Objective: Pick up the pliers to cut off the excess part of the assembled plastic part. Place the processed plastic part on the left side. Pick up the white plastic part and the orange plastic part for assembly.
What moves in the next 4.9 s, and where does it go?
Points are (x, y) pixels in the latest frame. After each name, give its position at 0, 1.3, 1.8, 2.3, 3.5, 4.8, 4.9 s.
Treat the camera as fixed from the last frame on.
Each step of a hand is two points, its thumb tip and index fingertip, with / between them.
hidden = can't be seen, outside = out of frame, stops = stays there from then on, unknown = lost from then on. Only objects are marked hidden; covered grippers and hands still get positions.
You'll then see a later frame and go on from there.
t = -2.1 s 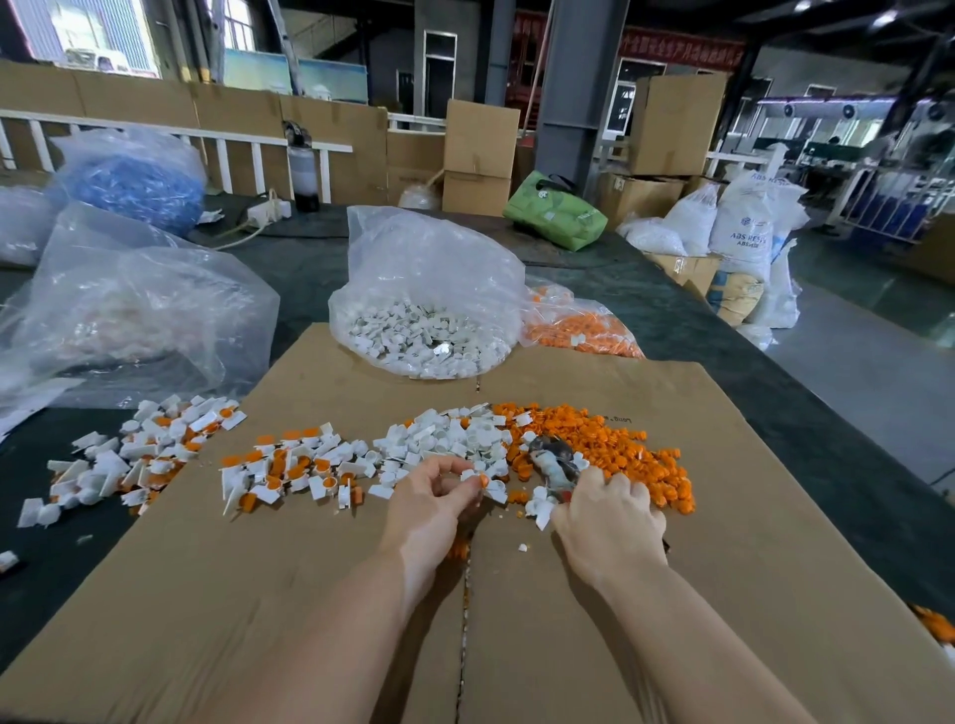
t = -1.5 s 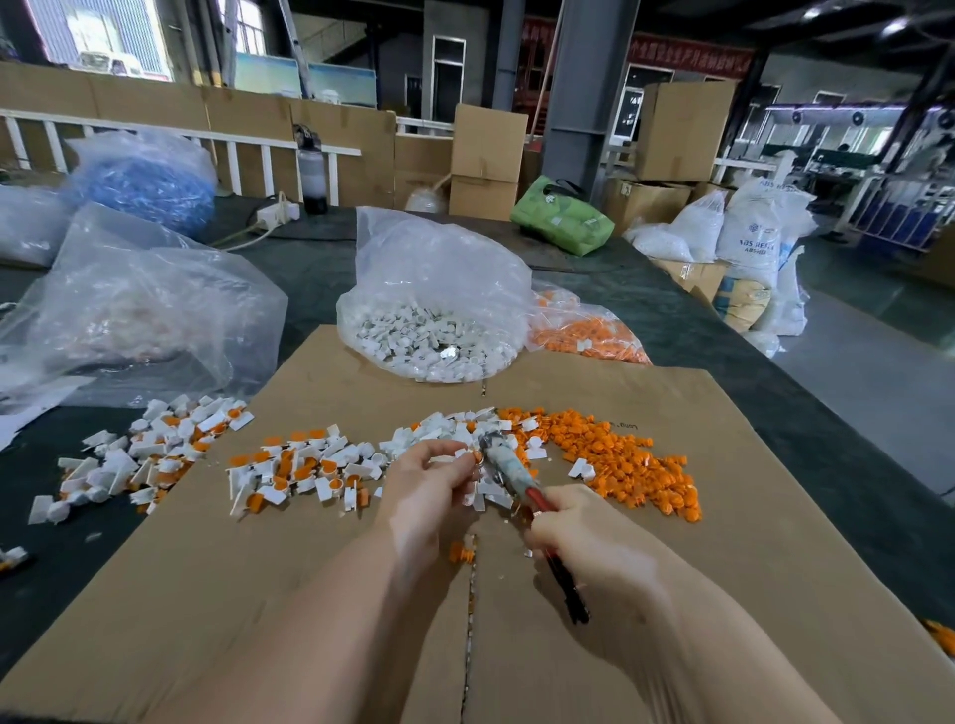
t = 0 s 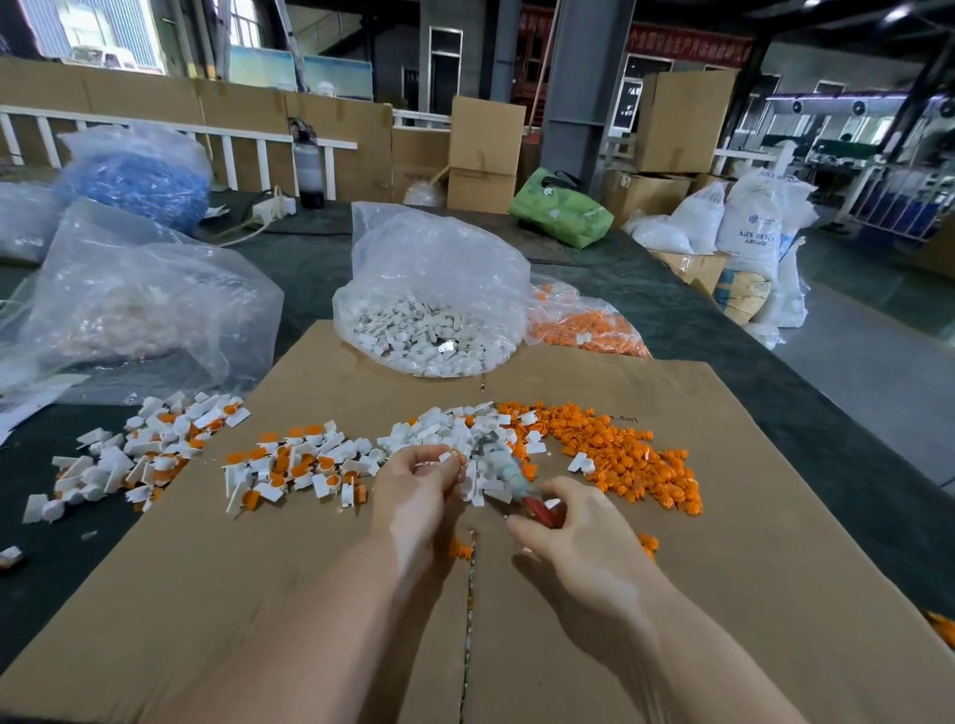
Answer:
pliers with red and black handles: (528, 499) (586, 490) stops
white and orange plastic part: (452, 458) (483, 502) (482, 495) (342, 470) (326, 513) stops
small orange plastic part: (461, 549) hidden hidden (455, 548) (504, 505) stops
left hand: (456, 457)/(449, 446) (490, 512)/(498, 477) (489, 503)/(498, 472) (372, 467)/(388, 452) (479, 487)/(494, 477) (487, 493)/(491, 482) (488, 498)/(489, 490)
right hand: (503, 507)/(519, 490) (497, 512)/(491, 504) (493, 514)/(494, 505) (465, 546)/(463, 532) (507, 505)/(506, 510) (507, 493)/(517, 507) (505, 498)/(520, 516)

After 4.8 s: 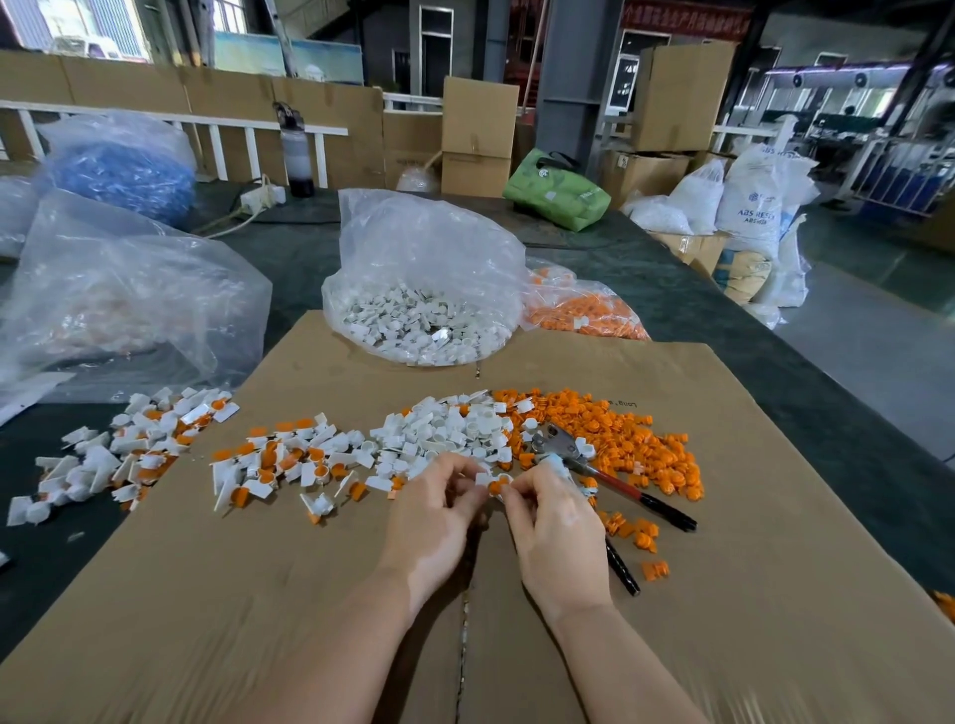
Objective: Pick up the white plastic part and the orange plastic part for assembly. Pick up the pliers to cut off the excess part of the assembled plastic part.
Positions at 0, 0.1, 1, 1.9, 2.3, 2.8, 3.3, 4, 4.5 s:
pliers with red and black handles: (585, 476) (585, 476) (585, 476) (561, 459) (565, 469) (521, 485) (517, 493) (509, 493) (566, 463)
small white plastic part: (485, 479) (487, 481) (483, 479) (480, 477) (478, 476) (470, 444) (456, 443) (455, 446) (464, 473)
small orange plastic part: (497, 487) (499, 488) (492, 488) (491, 486) (491, 484) (480, 453) hidden hidden (469, 482)
left hand: (483, 484)/(487, 472) (484, 488)/(485, 480) (477, 481)/(485, 471) (485, 475)/(486, 468) (484, 474)/(485, 467) (475, 448)/(473, 437) (459, 445)/(460, 440) (457, 454)/(459, 444) (457, 461)/(473, 442)
right hand: (503, 482)/(514, 497) (502, 488)/(517, 505) (495, 499)/(496, 493) (544, 492)/(561, 450) (572, 490)/(604, 462) (528, 487)/(542, 514) (515, 515)/(518, 525) (485, 497)/(518, 508) (550, 476)/(591, 439)

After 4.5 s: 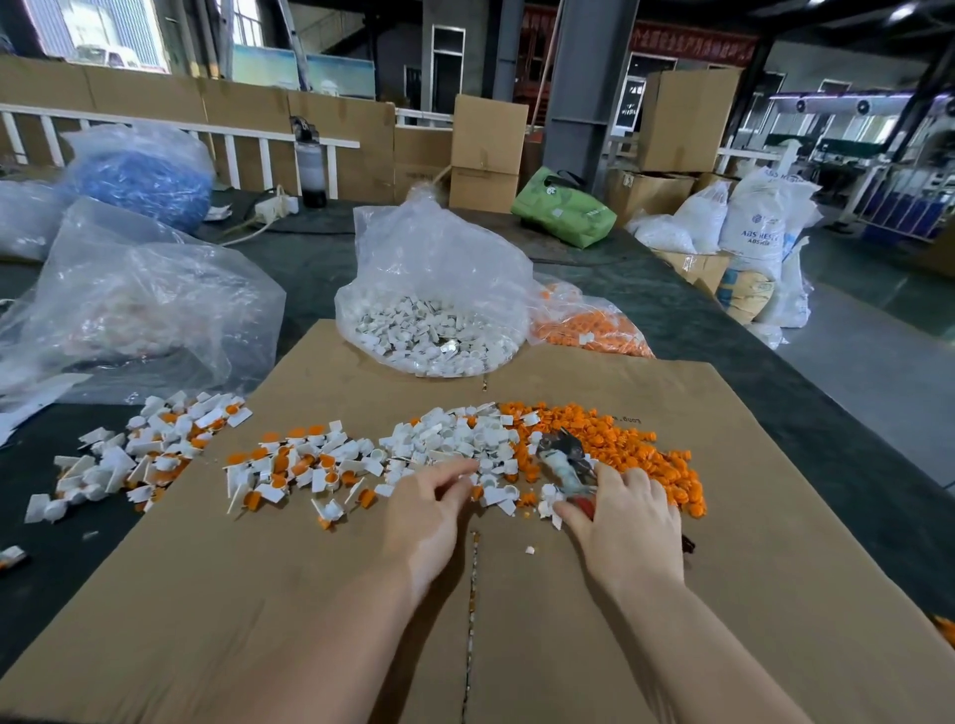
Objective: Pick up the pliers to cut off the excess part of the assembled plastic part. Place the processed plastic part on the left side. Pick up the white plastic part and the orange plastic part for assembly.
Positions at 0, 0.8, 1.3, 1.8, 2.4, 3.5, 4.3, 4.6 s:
pliers with red and black handles: (573, 476) (592, 484) stops
small white plastic part: (472, 484) (482, 499) (492, 497) (341, 454) hidden hidden hidden hidden
small white plastic part: hidden hidden hidden hidden (501, 504) (485, 484) (495, 501) (486, 493)
left hand: (464, 472)/(481, 454) (500, 513)/(509, 475) (493, 497)/(499, 482) (368, 462)/(377, 451) (492, 492)/(514, 461) (481, 481)/(485, 478) (490, 501)/(500, 495) (476, 488)/(491, 478)
right hand: (555, 490)/(596, 454) (495, 501)/(491, 501) (506, 506)/(508, 507) (540, 513)/(536, 496) (540, 530)/(529, 506) (516, 496)/(514, 496) (504, 512)/(518, 525) (493, 507)/(499, 484)

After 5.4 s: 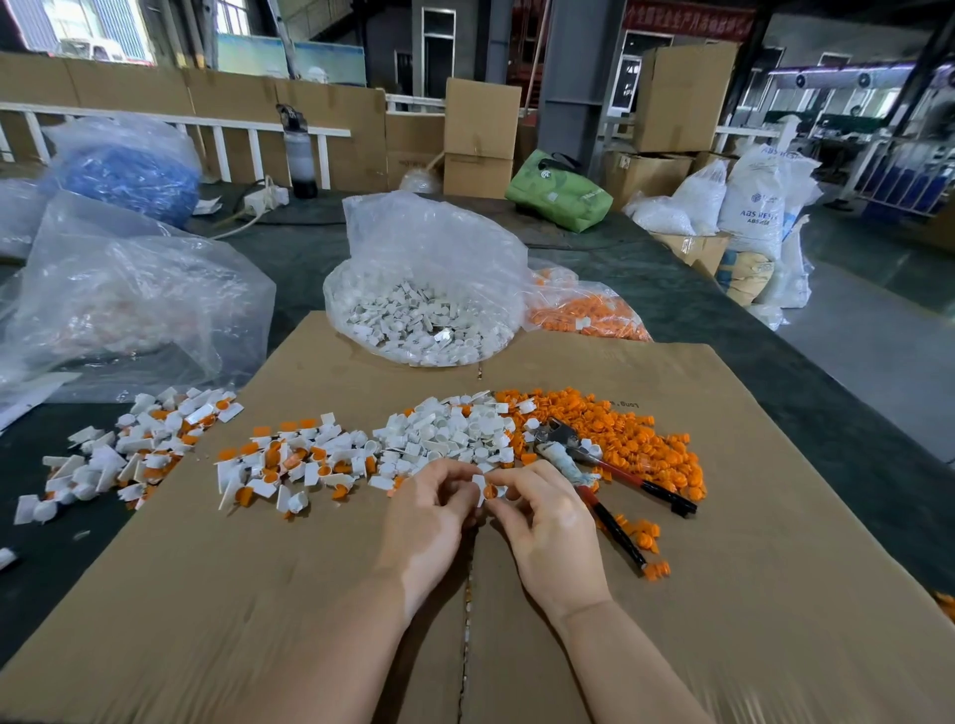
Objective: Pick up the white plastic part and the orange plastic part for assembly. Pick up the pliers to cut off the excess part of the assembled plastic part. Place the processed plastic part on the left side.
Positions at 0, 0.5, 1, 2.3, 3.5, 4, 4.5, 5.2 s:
pliers with red and black handles: (585, 476) (585, 476) (573, 465) (497, 484) (566, 469) (583, 469) stops
small white plastic part: (480, 484) (478, 481) (479, 471) (444, 440) (476, 473) (478, 488) (480, 494) (428, 473)
small orange plastic part: (489, 491) (490, 490) (490, 480) (452, 448) (475, 491) (481, 499) (483, 506) (438, 464)
left hand: (473, 482)/(485, 473) (485, 482)/(481, 469) (485, 471)/(477, 466) (444, 446)/(445, 445) (461, 468)/(477, 454) (498, 505)/(498, 472) (499, 509)/(501, 481) (448, 464)/(455, 453)
right hand: (492, 493)/(485, 472) (492, 498)/(489, 470) (578, 481)/(611, 447) (506, 501)/(503, 516) (554, 490)/(596, 458) (495, 502)/(486, 498) (495, 513)/(495, 512) (528, 494)/(520, 492)

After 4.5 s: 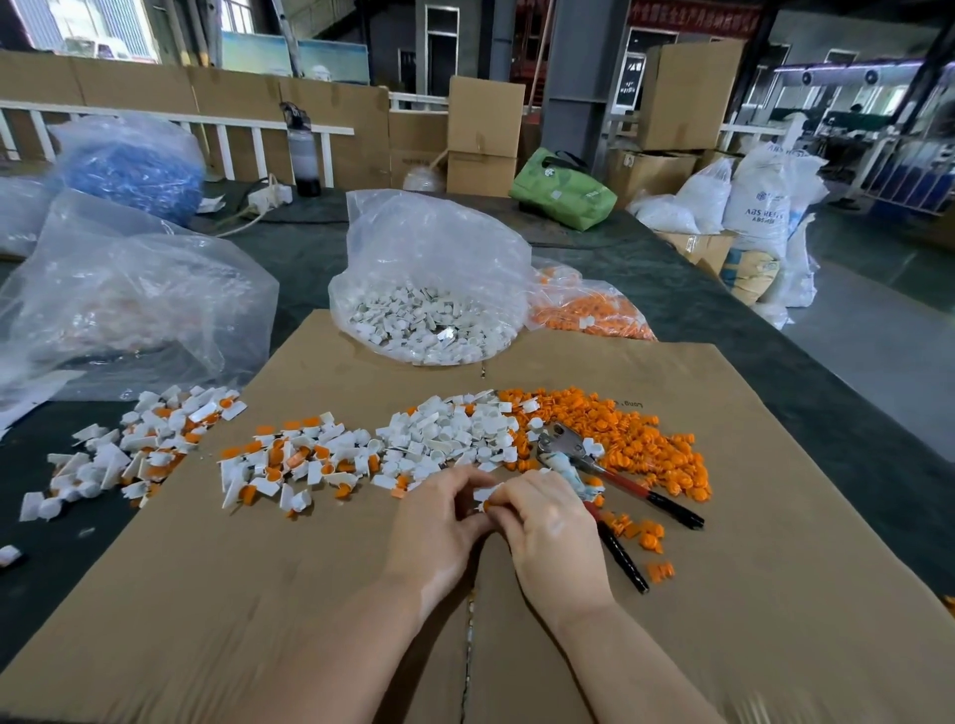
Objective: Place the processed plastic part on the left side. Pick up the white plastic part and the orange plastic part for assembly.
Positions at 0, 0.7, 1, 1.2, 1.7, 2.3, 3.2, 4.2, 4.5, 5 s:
small white plastic part: (483, 494) (431, 472) (351, 452) (343, 453) hidden hidden hidden hidden hidden hidden
small orange plastic part: (486, 506) (441, 463) (354, 456) (346, 458) hidden hidden hidden hidden hidden hidden
small white plastic part: hidden (498, 495) (498, 495) (498, 495) (501, 492) (494, 478) (491, 489) (483, 482) stops
small orange plastic part: hidden hidden hidden hidden hidden (518, 477) (501, 494) (493, 491) stops
left hand: (502, 509)/(504, 481) (451, 463)/(458, 453) (350, 452)/(359, 440) (338, 464)/(357, 436) (504, 478)/(494, 452) (492, 470)/(492, 476) (493, 490)/(497, 497) (479, 483)/(489, 473) (490, 480)/(488, 476) (494, 479)/(485, 474)
right hand: (498, 513)/(498, 512) (532, 495)/(523, 492) (552, 512)/(539, 489) (556, 506)/(542, 483) (522, 469)/(524, 440) (519, 480)/(513, 467) (505, 493)/(517, 511) (498, 497)/(489, 471) (498, 495)/(489, 472) (505, 493)/(512, 459)

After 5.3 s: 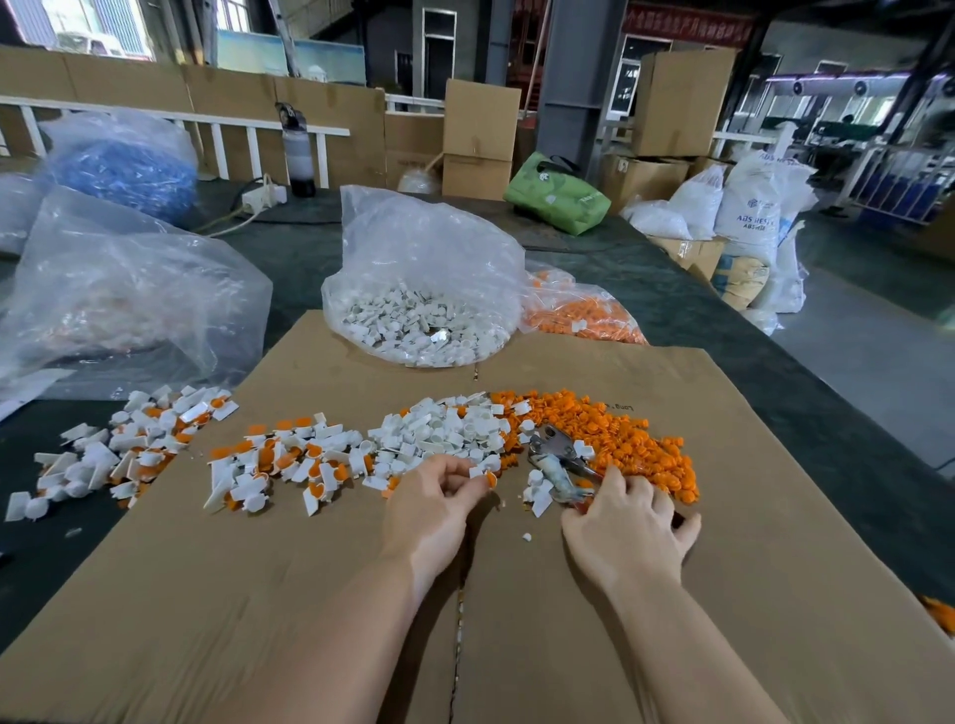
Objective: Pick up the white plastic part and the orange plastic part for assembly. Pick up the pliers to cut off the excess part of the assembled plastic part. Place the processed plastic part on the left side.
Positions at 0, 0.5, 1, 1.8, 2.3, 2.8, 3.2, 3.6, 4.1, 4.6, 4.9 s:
pliers with red and black handles: (566, 476) (536, 449) (500, 475) (502, 479) (563, 470) (572, 474) stops
small white plastic part: (477, 472) (465, 451) (439, 432) (445, 438) (475, 480) (485, 493) (485, 495) (486, 502) (485, 494) (384, 465) (336, 448)
small orange plastic part: (489, 479) (478, 456) (450, 438) (466, 473) (476, 494) hidden hidden hidden (488, 505) (393, 460) (341, 454)
left hand: (486, 470)/(477, 467) (476, 452)/(468, 456) (447, 428)/(441, 437) (452, 436)/(448, 441) (469, 468)/(480, 456) (483, 493)/(499, 469) (503, 499)/(505, 469) (507, 506)/(509, 478) (499, 507)/(497, 477) (402, 457)/(408, 446) (339, 458)/(342, 434)
right hand: (579, 494)/(611, 460) (538, 458)/(542, 482) (509, 482)/(510, 511) (492, 487)/(507, 501) (547, 486)/(591, 452) (499, 509)/(496, 509) (497, 511)/(491, 503) (496, 522)/(507, 522) (502, 505)/(493, 501) (481, 529)/(491, 526) (502, 504)/(497, 494)

